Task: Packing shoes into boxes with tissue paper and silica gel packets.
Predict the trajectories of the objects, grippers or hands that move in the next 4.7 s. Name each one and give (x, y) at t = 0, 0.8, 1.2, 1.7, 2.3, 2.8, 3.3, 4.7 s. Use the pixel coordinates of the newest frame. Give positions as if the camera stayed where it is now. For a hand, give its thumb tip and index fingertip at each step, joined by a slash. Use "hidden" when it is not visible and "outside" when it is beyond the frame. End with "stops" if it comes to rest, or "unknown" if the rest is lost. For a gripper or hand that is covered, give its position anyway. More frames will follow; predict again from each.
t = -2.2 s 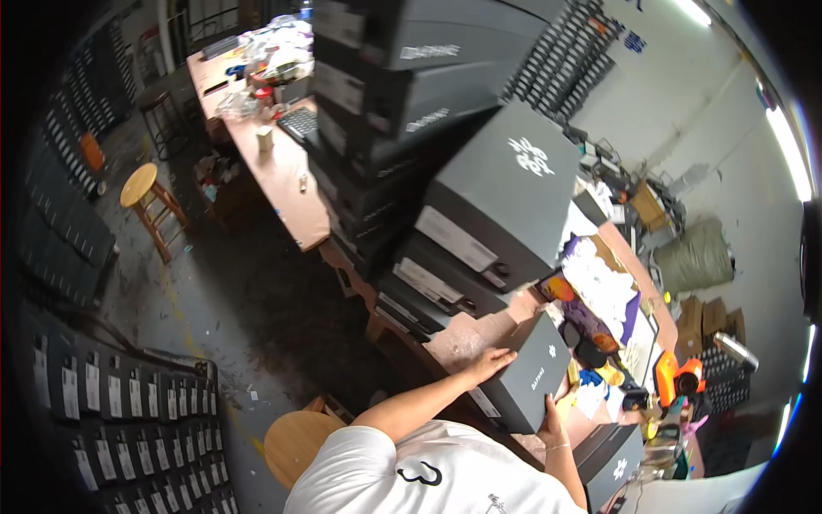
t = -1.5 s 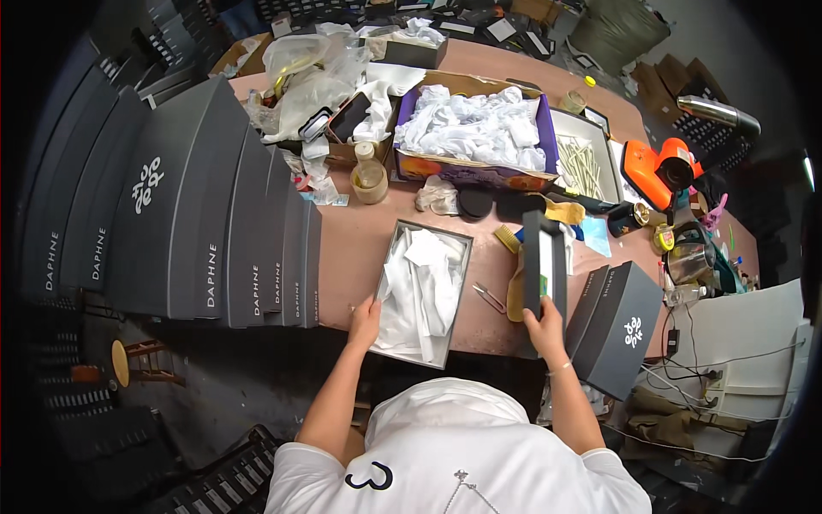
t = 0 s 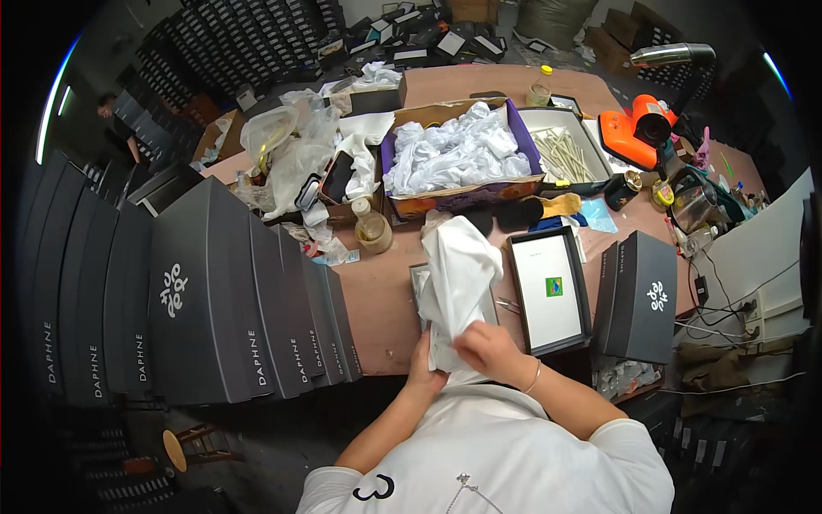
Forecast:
silver shoe: hidden (505, 297) (425, 328) (430, 352) (433, 345) (435, 339) (430, 308) (424, 369)
white shoe bag: (457, 283) (391, 297) (408, 280) stops
white toe insert: hidden hidden hidden hidden hidden (430, 324) (467, 278) hidden
left hand: (426, 328)/(441, 320) (338, 328)/(326, 322) (408, 312)/(438, 309) (433, 366)/(425, 333) (448, 368)/(433, 337) (448, 363)/(435, 337) (471, 362)/(419, 321) (416, 355)/(421, 335)
right hand: (459, 348)/(463, 344) (530, 325)/(532, 300) (466, 369)/(462, 340) (435, 347)/(422, 323) (433, 333)/(435, 328) (440, 343)/(440, 337) (439, 285)/(438, 270) (457, 290)/(458, 290)

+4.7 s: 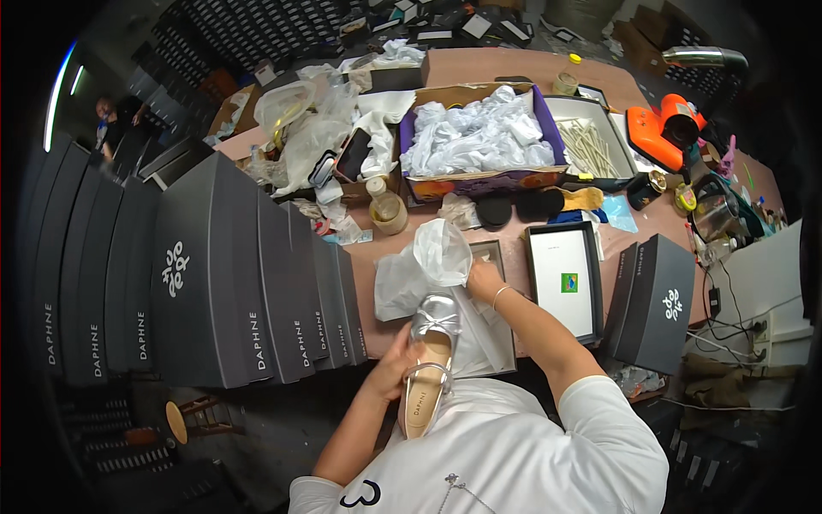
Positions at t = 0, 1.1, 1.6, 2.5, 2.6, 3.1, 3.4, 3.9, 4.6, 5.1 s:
silver shoe: (429, 360) (444, 353) (432, 344) (448, 339) (472, 333) (569, 275) (569, 285) stops
white shoe bag: (421, 265) (421, 265) (421, 265) (421, 265) (421, 265) (395, 264) (405, 263) stops
white shoe bag: hidden hidden hidden hidden hidden (452, 320) (455, 308) (429, 324) (416, 319) (420, 301)
crumpled tissue wad: (484, 279) (484, 279) (457, 304) (468, 323) hidden hidden hidden hidden hidden hidden
white toe insert: hidden (441, 340) (429, 325) hidden hidden hidden hidden hidden hidden hidden
left hand: (421, 346)/(428, 324) (445, 362)/(427, 320) (434, 354)/(417, 316) (450, 357)/(433, 312) (470, 357)/(453, 306) (404, 280)/(384, 266) (405, 310)/(380, 287) (400, 294)/(412, 287) (349, 304)/(373, 281) (332, 253)/(349, 240)
right hand: (469, 279)/(470, 278) (460, 358)/(460, 351) (466, 319)/(459, 310) (450, 335)/(453, 306) (470, 321)/(492, 267) (537, 274)/(543, 243) (449, 335)/(461, 301) (465, 296)/(451, 288) (456, 349)/(454, 320) (496, 376)/(491, 358)

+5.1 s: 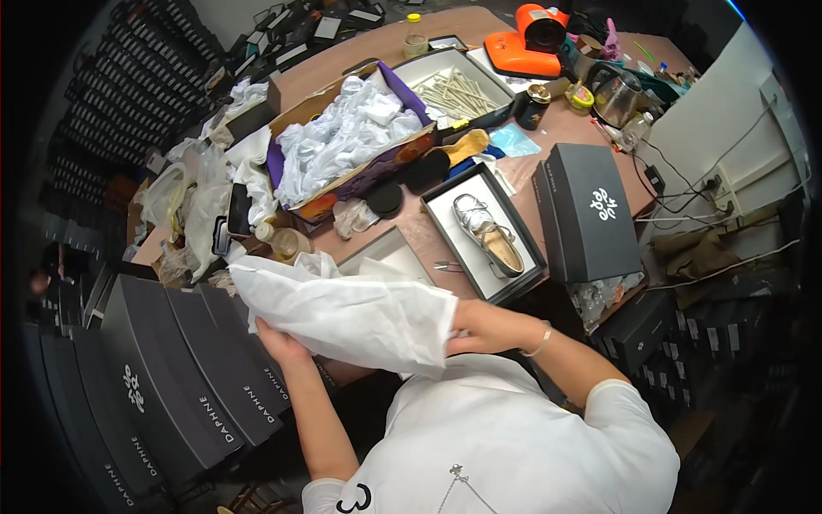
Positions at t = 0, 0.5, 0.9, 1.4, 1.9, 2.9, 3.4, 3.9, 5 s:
silver shoe: hidden (407, 290) (405, 332) (395, 336) (399, 338) (391, 337) (365, 320) (395, 346) (338, 362)
white shoe bag: (349, 315) (356, 302) (363, 288) stops
crumpled tissue wad: hidden hidden (381, 319) (342, 234) stops
left hand: (254, 306)/(264, 287) (390, 299)/(414, 287) (409, 346)/(403, 322) (405, 357)/(386, 328) (406, 358)/(387, 330) (399, 353)/(376, 329) (412, 343)/(354, 319) (359, 361)/(352, 327) (271, 327)/(296, 312)
right hand: (446, 357)/(436, 340) (454, 344)/(455, 328) (397, 324)/(397, 307) (388, 326)/(388, 315) (395, 326)/(395, 315) (393, 337)/(398, 326) (355, 282)/(346, 273) (376, 341)/(349, 298) (393, 312)/(376, 274)

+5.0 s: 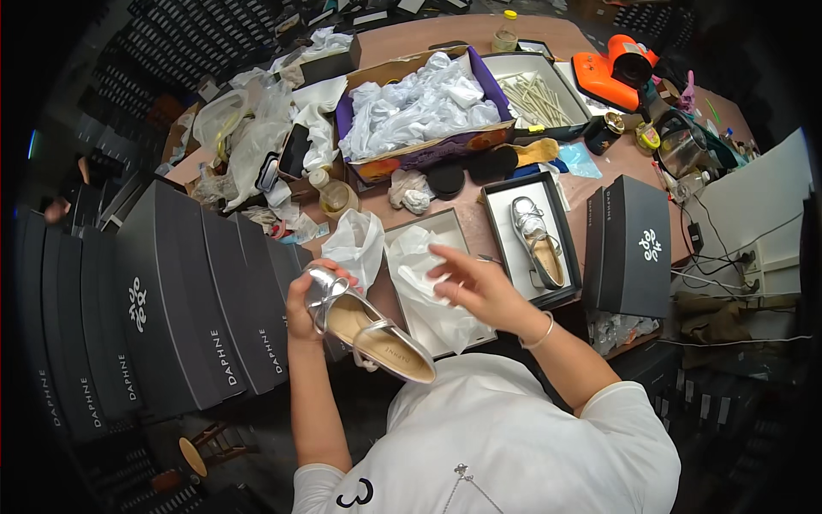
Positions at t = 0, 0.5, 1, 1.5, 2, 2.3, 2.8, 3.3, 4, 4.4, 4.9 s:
silver shoe: (537, 242) (537, 242) (537, 242) (537, 242) (537, 242) (537, 242) (537, 242) (537, 242) (537, 242) (536, 242) (516, 297)
silver shoe: (366, 326) (401, 333) (403, 332) (395, 329) (404, 326) (423, 312) (430, 304) (433, 316) (476, 328) (438, 320) (452, 322)
crumpled tissue wad: (416, 199) (416, 199) (416, 199) (403, 191) (361, 236) (404, 289) hidden hidden hidden hidden hidden
white toe insert: hidden (463, 293) (401, 319) (391, 319) (397, 307) hidden hidden hidden hidden hidden hidden
left hand: (307, 274)/(336, 266) (411, 348)/(387, 309) (417, 361)/(384, 319) (398, 356)/(383, 322) (408, 332)/(395, 314) (432, 340)/(417, 307) (426, 329)/(419, 297) (423, 331)/(427, 304) (470, 349)/(462, 320) (437, 320)/(448, 316) (450, 316)/(474, 310)
right hand: (439, 291)/(432, 248) (482, 286)/(472, 275) (409, 338)/(404, 309) (418, 203)/(422, 189) (405, 266)/(397, 239) (427, 311)/(422, 290) (431, 299)/(428, 260) (435, 315)/(460, 236) (500, 294)/(508, 236) (549, 258)/(542, 248) (530, 310)/(508, 311)

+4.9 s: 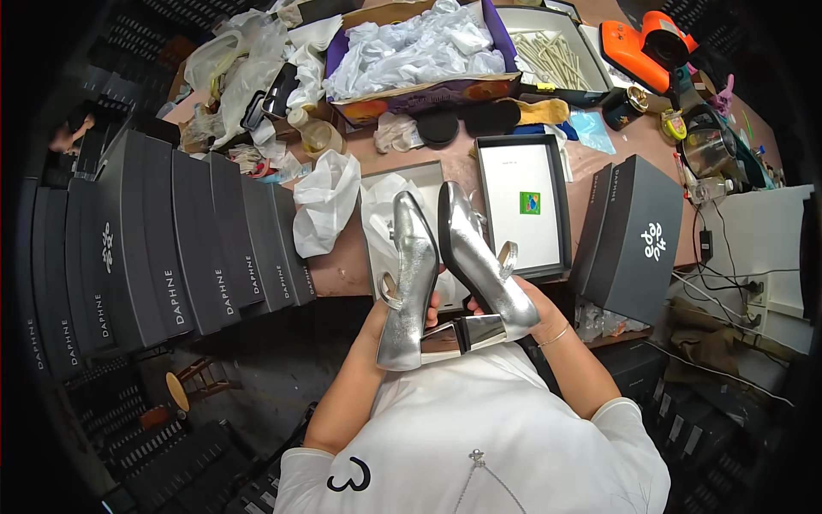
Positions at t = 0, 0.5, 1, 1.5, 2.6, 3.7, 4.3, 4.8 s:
silver shoe: (482, 267) (461, 270) (388, 221) stops
silver shoe: (410, 283) (384, 293) (351, 317) (330, 250) (302, 243) (363, 249) (347, 249) (313, 225)
black oval sponge: (491, 118) (491, 118) (491, 118) (456, 120) (408, 280) (367, 284) (409, 282) (409, 301)
left hand: (406, 277)/(437, 273) (376, 288)/(412, 278) (348, 319)/(369, 317) (321, 245)/(345, 228) (297, 229)/(303, 206) (359, 258)/(387, 243) (350, 267)/(372, 247) (332, 243)/(326, 233)
right hand: (499, 284)/(475, 280) (477, 287)/(455, 280) (468, 154)/(463, 146) (471, 124)/(461, 106) (425, 284)/(410, 254) (402, 292)/(374, 279) (394, 266)/(395, 210) (411, 295)/(420, 234)

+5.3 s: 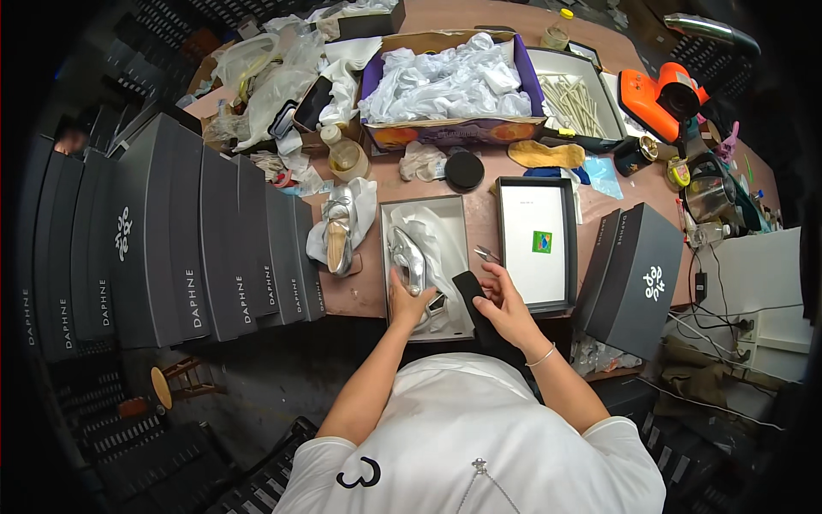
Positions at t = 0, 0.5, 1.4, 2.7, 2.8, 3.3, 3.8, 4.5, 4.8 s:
silver shoe: (412, 267) (396, 265) (390, 286) (391, 262) (363, 269) (408, 247) (407, 264) (423, 263) (423, 268)
black oval sponge: (479, 308) (425, 298) (443, 269) (381, 315) (386, 338) (518, 244) stops
left hand: (436, 290)/(395, 268) (410, 274)/(388, 257) (362, 259)/(394, 251) (369, 278)/(416, 268) (352, 284)/(400, 266) (432, 295)/(402, 253) (412, 318)/(410, 290) (326, 257)/(326, 255) (341, 253)/(331, 249)
right hand: (477, 296)/(483, 265) (439, 321)/(426, 308) (455, 283)/(443, 267) (398, 343)/(383, 307) (407, 353)/(387, 325) (439, 280)/(459, 223) (437, 297)/(446, 232) (439, 287)/(444, 254) (441, 283)/(453, 255)

